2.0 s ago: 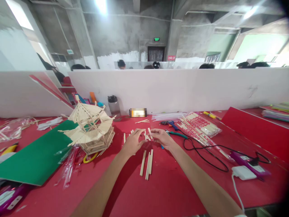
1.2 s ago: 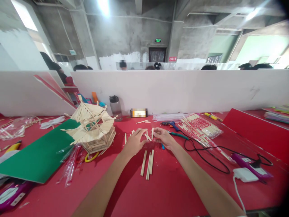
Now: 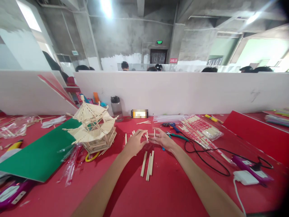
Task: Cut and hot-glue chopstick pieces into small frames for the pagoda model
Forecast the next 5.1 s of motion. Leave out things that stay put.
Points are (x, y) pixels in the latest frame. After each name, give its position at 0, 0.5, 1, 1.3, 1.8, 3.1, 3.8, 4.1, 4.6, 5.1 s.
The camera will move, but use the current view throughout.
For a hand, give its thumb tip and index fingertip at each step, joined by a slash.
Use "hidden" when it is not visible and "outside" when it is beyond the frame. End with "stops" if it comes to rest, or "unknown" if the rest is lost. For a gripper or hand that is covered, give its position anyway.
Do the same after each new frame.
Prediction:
short chopstick piece: (154, 133) (154, 134) (153, 135) (151, 137) (150, 137) (149, 136) (151, 132) (150, 133) stops
right hand: (153, 138)/(154, 129) (153, 135)/(153, 129) (152, 135)/(151, 133) (150, 137)/(150, 136) (150, 138)/(150, 136) (150, 136)/(150, 135) (151, 134)/(152, 128) (151, 135)/(151, 133) stops

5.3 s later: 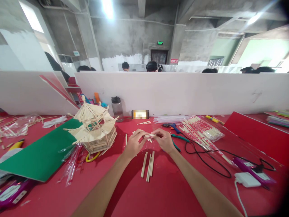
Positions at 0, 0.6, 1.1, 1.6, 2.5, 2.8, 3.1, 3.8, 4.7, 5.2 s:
left hand: (148, 138)/(149, 135) (147, 136)/(148, 131) (148, 137)/(148, 135) (148, 138)/(149, 136) (149, 138)/(149, 136) (148, 138)/(149, 136) (148, 138)/(149, 136) (148, 135)/(148, 135) (148, 137)/(149, 137) (144, 133)/(145, 132)
right hand: (151, 136)/(152, 136) (150, 135)/(150, 133) (150, 136)/(150, 135) (152, 136)/(151, 135) (151, 136)/(151, 135) (152, 136)/(151, 135) (151, 136)/(151, 135) (151, 135)/(151, 133) (152, 135)/(151, 135) (159, 128)/(156, 130)

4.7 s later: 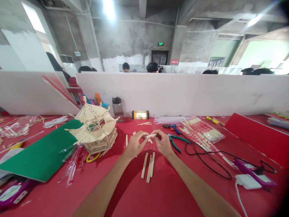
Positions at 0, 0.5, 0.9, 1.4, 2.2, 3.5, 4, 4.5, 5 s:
short chopstick piece: (150, 136) (147, 132) (145, 144) (142, 144) stops
short chopstick piece: (152, 135) hidden hidden hidden hidden (150, 139) (147, 139) (132, 140) (132, 139)
left hand: (149, 138)/(150, 137) (145, 133)/(145, 133) (143, 142)/(144, 143) (145, 135)/(147, 137) (134, 143)/(136, 144) (148, 140)/(150, 139) (145, 139)/(146, 139) (131, 137)/(133, 138) (132, 142)/(135, 136)
right hand: (153, 136)/(152, 136) (159, 129)/(157, 131) (157, 130)/(158, 134) (147, 135)/(148, 139) (154, 139)/(151, 139) (151, 140)/(150, 139) (152, 140)/(150, 134) (153, 144)/(150, 144) (155, 144)/(152, 142)

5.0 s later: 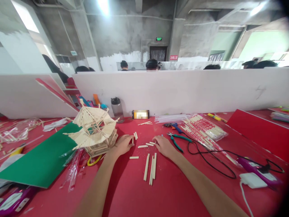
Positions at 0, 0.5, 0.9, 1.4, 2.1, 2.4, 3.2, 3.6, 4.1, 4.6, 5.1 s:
short chopstick piece: (133, 140) (139, 140) (149, 141) (151, 140) (151, 142) (152, 142) (151, 143) (151, 144) (151, 144) (152, 144) (152, 142)
left hand: (133, 143)/(135, 136) (142, 146)/(141, 134) (151, 148)/(151, 134) (152, 148)/(153, 135) (153, 149)/(154, 136) (154, 150)/(154, 135) (153, 151)/(153, 135) (154, 151)/(154, 136) (155, 152)/(154, 135) (154, 153)/(154, 136) (154, 151)/(152, 133)

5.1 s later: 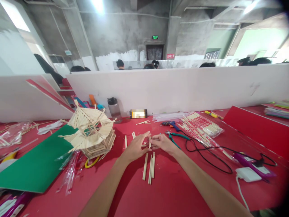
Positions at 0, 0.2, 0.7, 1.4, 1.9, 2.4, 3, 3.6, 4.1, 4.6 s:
short chopstick piece: (150, 141) (150, 141) (148, 138) (146, 137) (144, 136) (148, 140) (150, 139) (147, 139) (147, 139) (140, 134)
left hand: (152, 150)/(150, 132) (152, 149)/(150, 132) (150, 146)/(147, 130) (149, 144)/(146, 132) (145, 145)/(142, 129) (152, 147)/(150, 134) (152, 148)/(150, 132) (150, 146)/(148, 132) (149, 146)/(148, 132) (141, 141)/(140, 127)
right hand: (149, 141)/(149, 143) (149, 142)/(149, 144) (152, 138)/(151, 137) (156, 139)/(155, 137) (155, 140)/(154, 141) (149, 141)/(148, 141) (152, 141)/(149, 140) (155, 140)/(154, 137) (153, 144)/(153, 139) (153, 136)/(152, 135)

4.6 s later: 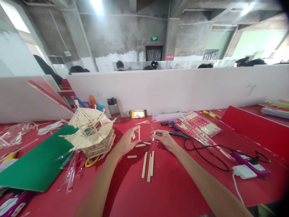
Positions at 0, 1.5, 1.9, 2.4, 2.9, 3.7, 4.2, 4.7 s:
short chopstick piece: (154, 137) (154, 144) (153, 147) stops
blue hot glue gun: (171, 124) (171, 124) (171, 124) (171, 124) (171, 124) (173, 119) (177, 115) (164, 123)
left hand: (141, 140)/(139, 126) (137, 141)/(137, 130) (137, 141)/(137, 130) (139, 142)/(139, 131) (140, 143)/(142, 131) (141, 143)/(141, 131) (141, 142)/(141, 130) (142, 139)/(140, 127)
right hand: (152, 135)/(151, 134) (156, 140)/(154, 143) (154, 142)/(153, 145) (157, 138)/(156, 140) (176, 127)/(175, 125) (181, 124)/(178, 122) (180, 122)/(179, 124) (169, 131)/(166, 129)

